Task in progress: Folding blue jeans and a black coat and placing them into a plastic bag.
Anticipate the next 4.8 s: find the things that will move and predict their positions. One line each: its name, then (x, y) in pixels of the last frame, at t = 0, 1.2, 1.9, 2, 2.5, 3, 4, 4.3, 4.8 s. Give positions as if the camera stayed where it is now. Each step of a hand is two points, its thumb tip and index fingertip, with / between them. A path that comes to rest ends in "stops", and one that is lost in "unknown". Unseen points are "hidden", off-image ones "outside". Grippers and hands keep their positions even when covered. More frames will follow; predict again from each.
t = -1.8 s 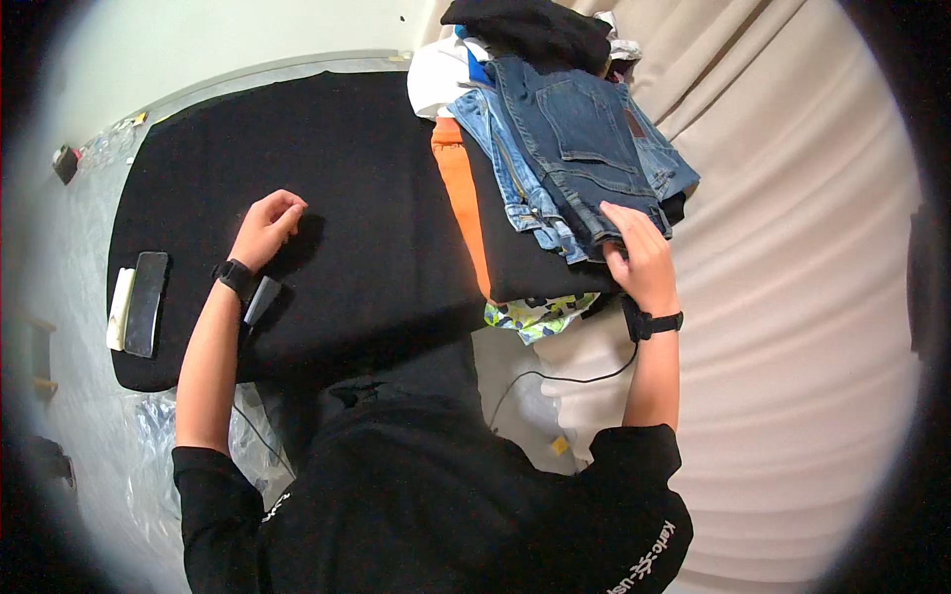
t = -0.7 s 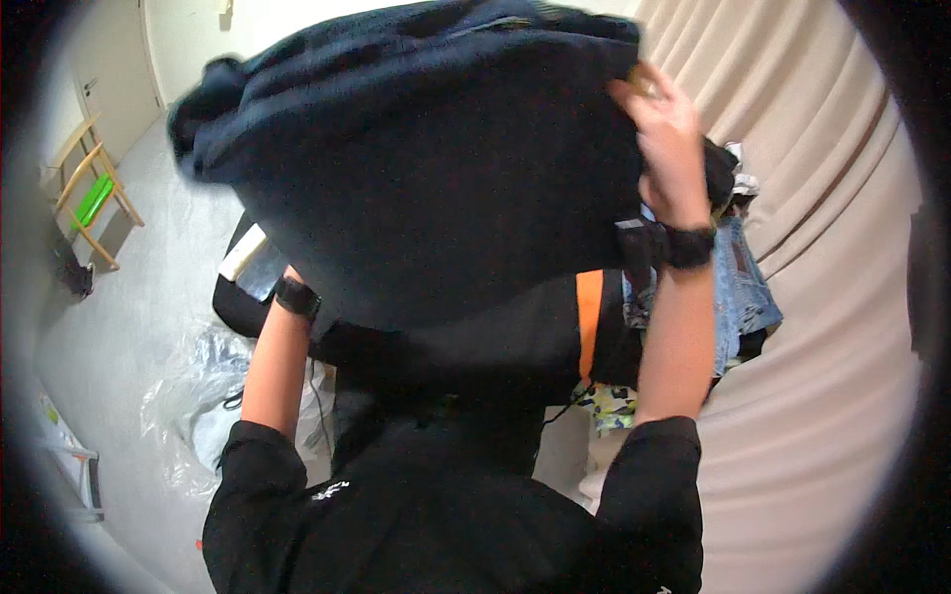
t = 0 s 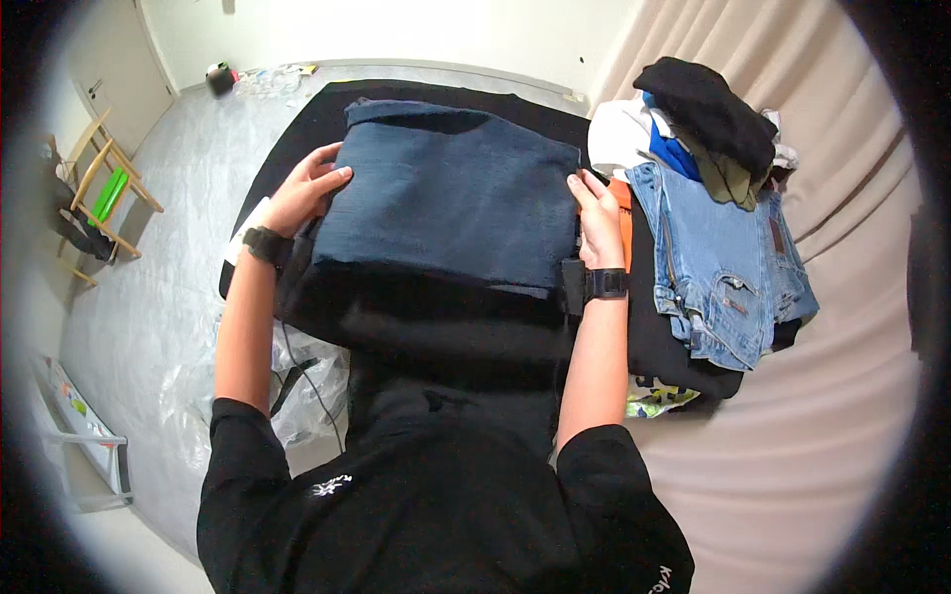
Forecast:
dark blue jeans: (452, 198) (420, 191) (397, 209) (394, 210) (436, 174) (466, 231) (447, 253) (501, 246) (520, 240)
left hand: (348, 168)/(351, 151) (297, 113)/(305, 84) (219, 234)/(227, 192) (252, 232)/(274, 198) (162, 114)/(169, 123) (176, 229)/(182, 237) (182, 274)/(186, 246) (144, 235)/(149, 220) (146, 179)/(145, 164)
right hand: (570, 178)/(574, 170) (553, 225)/(570, 209) (552, 218)/(573, 206) (548, 217)/(567, 206) (653, 131)/(687, 107) (723, 219)/(732, 199) (736, 299)/(737, 251) (721, 304)/(722, 255) (756, 249)/(753, 249)

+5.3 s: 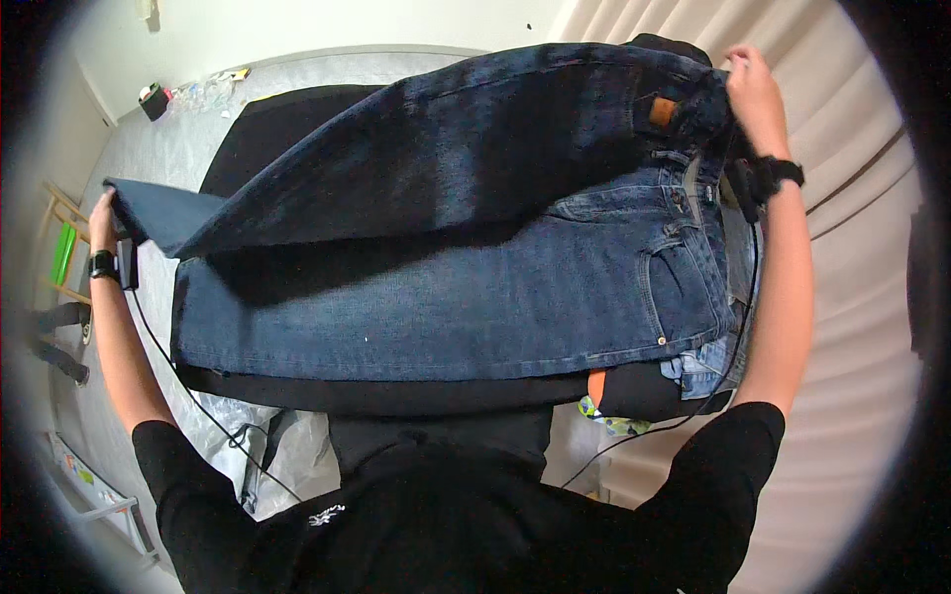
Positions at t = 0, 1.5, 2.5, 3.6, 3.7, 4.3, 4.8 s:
dark blue jeans: (461, 245) (441, 252) (437, 251) (480, 254) (486, 251) (511, 246) (456, 262)
left hand: (105, 187)/(114, 190) (179, 203)/(180, 207) (171, 228)/(172, 217) (382, 218)/(397, 184) (386, 221)/(399, 191) (480, 197)/(473, 192) (312, 292)/(315, 245)
right hand: (735, 54)/(732, 49) (651, 87)/(663, 47) (666, 93)/(678, 52) (436, 335)/(431, 301) (438, 337)/(433, 304) (431, 354)/(424, 350) (474, 387)/(470, 350)

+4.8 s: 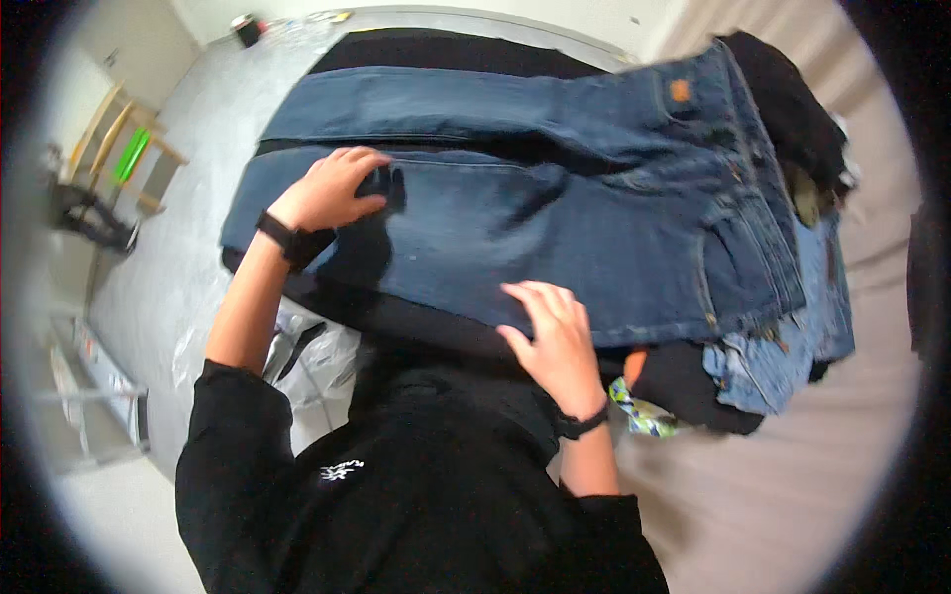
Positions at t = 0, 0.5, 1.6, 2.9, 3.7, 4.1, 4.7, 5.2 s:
left hand: (374, 206)/(387, 164) (231, 251)/(243, 221) (303, 197)/(333, 184) (467, 186)/(477, 190) stops
right hand: (509, 332)/(514, 290) (550, 326)/(550, 293) (550, 351)/(556, 331) (526, 228)/(522, 219) unknown

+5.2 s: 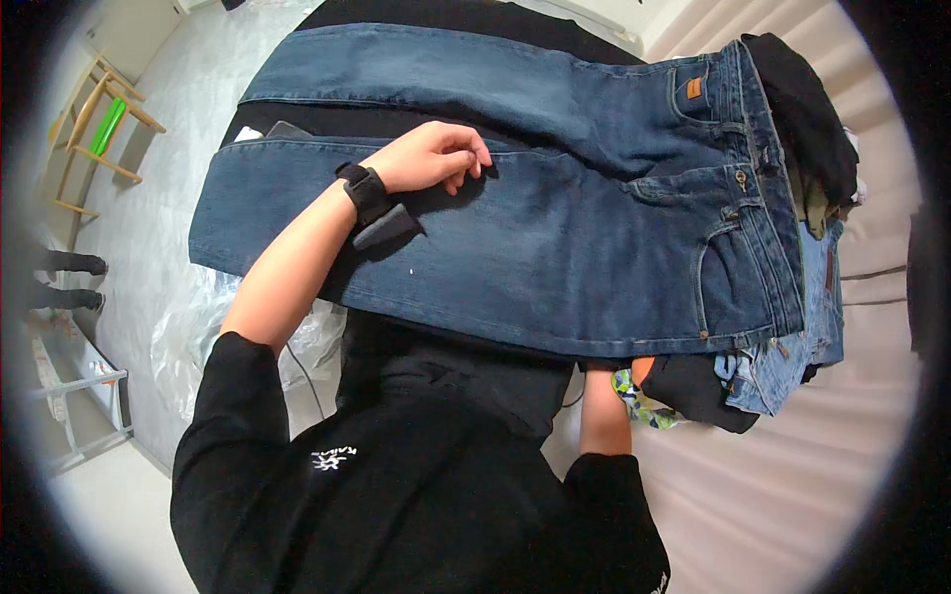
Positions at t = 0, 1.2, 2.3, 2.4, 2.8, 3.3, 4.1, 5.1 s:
right hand: (573, 304)/(568, 294) (571, 307)/(566, 297) (466, 388)/(462, 377) (462, 393)/(459, 381) (468, 399)/(467, 397) (426, 390)/(436, 387) (535, 310)/(549, 280) (601, 369)/(597, 328)

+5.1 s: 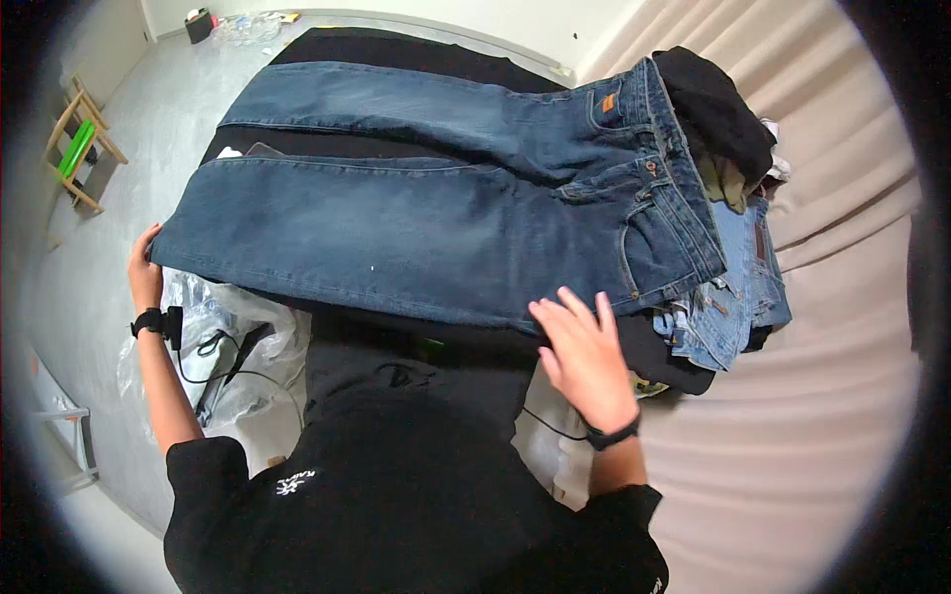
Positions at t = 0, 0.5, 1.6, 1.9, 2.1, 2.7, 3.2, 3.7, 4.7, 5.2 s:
dark blue jeans: (475, 200) (479, 196) (449, 116) (446, 121) (447, 124) (442, 110) (446, 75) (439, 109) (453, 106) (462, 102)
left hand: (153, 260)/(156, 227) (156, 258)/(158, 240) (192, 153)/(196, 156) (219, 160)/(219, 172) (232, 157)/(233, 169) (178, 279)/(185, 280) (157, 91)/(157, 95) (179, 101)/(173, 111) (217, 137)/(219, 151) (214, 121)/(220, 135)
right hand: (551, 346)/(541, 307) (719, 288)/(687, 244) (658, 58)/(671, 58) (622, 102)/(640, 98) (628, 112)/(643, 101) (627, 98)/(631, 89) (704, 27)/(712, 17) (735, 80)/(739, 74) (739, 59)/(744, 57) (747, 64)/(752, 61)

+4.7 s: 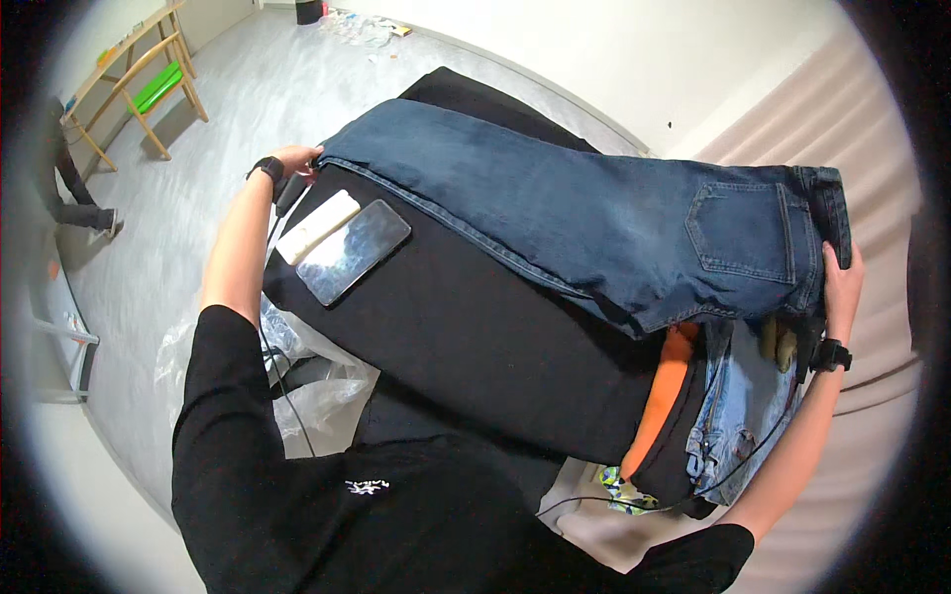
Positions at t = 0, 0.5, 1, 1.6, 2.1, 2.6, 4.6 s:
dark blue jeans: (580, 220) (591, 221) (588, 223) (504, 304) (505, 306) (554, 318) (485, 298)
left hand: (322, 149)/(319, 162) (322, 130)/(325, 146) (188, 92)/(193, 108) (209, 151)/(212, 162) (207, 150)/(205, 152) (507, 400)/(562, 380) (408, 252)/(374, 214)
right hand: (830, 243)/(834, 239) (836, 252)/(840, 246) (817, 289)/(816, 288) (748, 332)/(753, 362) (725, 351)/(741, 342) (727, 349)/(728, 345) (546, 324)/(561, 314)

